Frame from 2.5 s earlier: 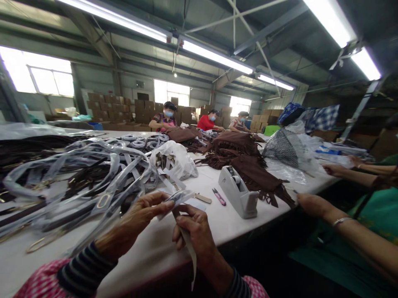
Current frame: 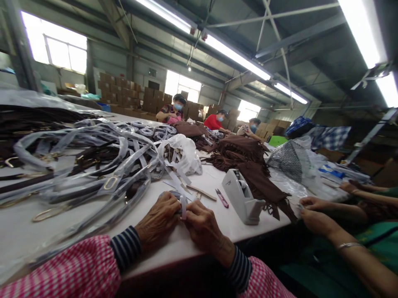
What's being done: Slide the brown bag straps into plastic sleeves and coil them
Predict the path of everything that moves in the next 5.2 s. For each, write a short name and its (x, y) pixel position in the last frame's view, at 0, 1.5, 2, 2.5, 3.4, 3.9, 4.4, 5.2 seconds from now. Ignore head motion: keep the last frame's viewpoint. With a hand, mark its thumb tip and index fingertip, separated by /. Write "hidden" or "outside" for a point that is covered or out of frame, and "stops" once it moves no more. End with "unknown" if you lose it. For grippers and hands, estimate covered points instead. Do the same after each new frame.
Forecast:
narrow paper strip: (183, 207) (185, 195) (184, 199) hidden hidden hidden hidden (221, 209)
left hand: (181, 213)/(181, 221) (181, 209)/(179, 213) (180, 208)/(175, 213) (178, 206)/(178, 207) (182, 206)/(174, 213) (183, 214)/(180, 219) (183, 215)/(181, 221) (179, 202)/(176, 208)
right hand: (186, 218)/(180, 222) (179, 207)/(183, 205) (182, 195)/(175, 184) (178, 200)/(174, 201) (201, 190)/(201, 194) (180, 213)/(182, 212) (180, 213)/(181, 217) (180, 209)/(178, 206)

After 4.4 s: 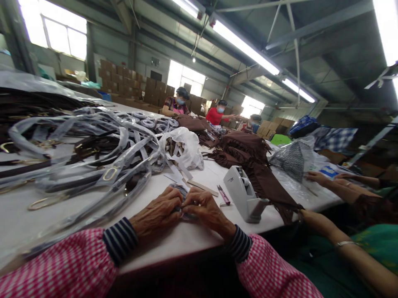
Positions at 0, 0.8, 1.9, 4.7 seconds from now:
coiled brown strap in plastic sleeve: (178, 197) (176, 192) (173, 182) hidden
left hand: (185, 210)/(182, 216) (181, 197)/(177, 202) (179, 186)/(174, 189) unknown
right hand: (181, 208)/(182, 212) (181, 204)/(179, 200) (268, 197)/(266, 201) (263, 243)/(259, 254)

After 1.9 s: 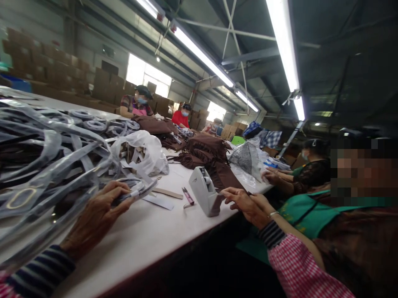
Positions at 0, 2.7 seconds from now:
right hand: (223, 191)/(223, 195) (218, 232)/(215, 243)

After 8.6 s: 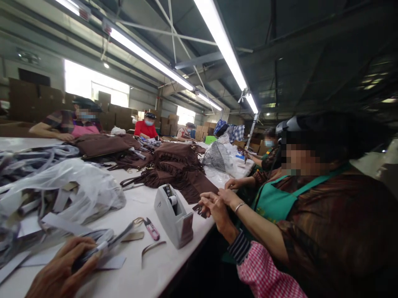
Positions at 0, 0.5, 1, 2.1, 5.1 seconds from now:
coiled brown strap in plastic sleeve: hidden hidden (89, 248) (33, 255) hidden
right hand: (201, 198)/(199, 198) (191, 212)/(192, 205) (195, 222)/(193, 221) (96, 258)/(97, 254) (218, 226)/(217, 217)

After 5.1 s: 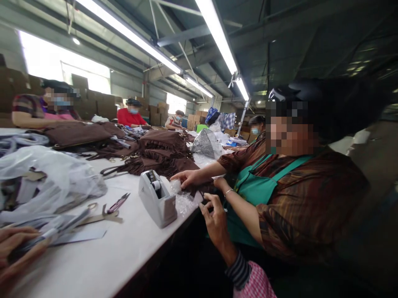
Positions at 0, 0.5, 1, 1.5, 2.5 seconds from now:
coiled brown strap in plastic sleeve: hidden hidden (32, 236) (5, 243) outside
crumpled clear plastic wrap: (185, 203) (185, 203) (167, 183) (41, 238) (79, 224)
right hand: (202, 205)/(201, 197) (173, 188)/(173, 177) (176, 163)/(178, 159) (77, 210)/(91, 195) (97, 208)/(100, 193)

